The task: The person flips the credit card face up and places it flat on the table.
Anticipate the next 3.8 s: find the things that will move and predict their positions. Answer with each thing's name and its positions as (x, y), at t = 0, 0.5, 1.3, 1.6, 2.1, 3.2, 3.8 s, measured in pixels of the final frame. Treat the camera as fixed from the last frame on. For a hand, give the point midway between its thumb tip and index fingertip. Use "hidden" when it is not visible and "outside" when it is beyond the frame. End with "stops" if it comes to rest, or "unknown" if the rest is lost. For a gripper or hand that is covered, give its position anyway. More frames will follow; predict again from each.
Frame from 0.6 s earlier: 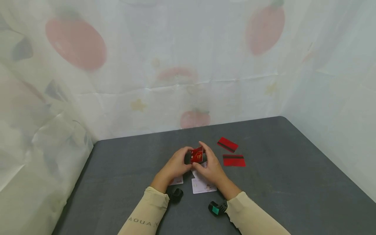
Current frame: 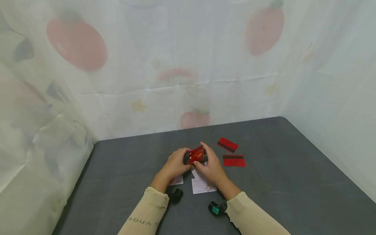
right hand: (194, 153) (193, 153) (193, 153) (195, 153) (196, 155) (193, 161) (193, 163)

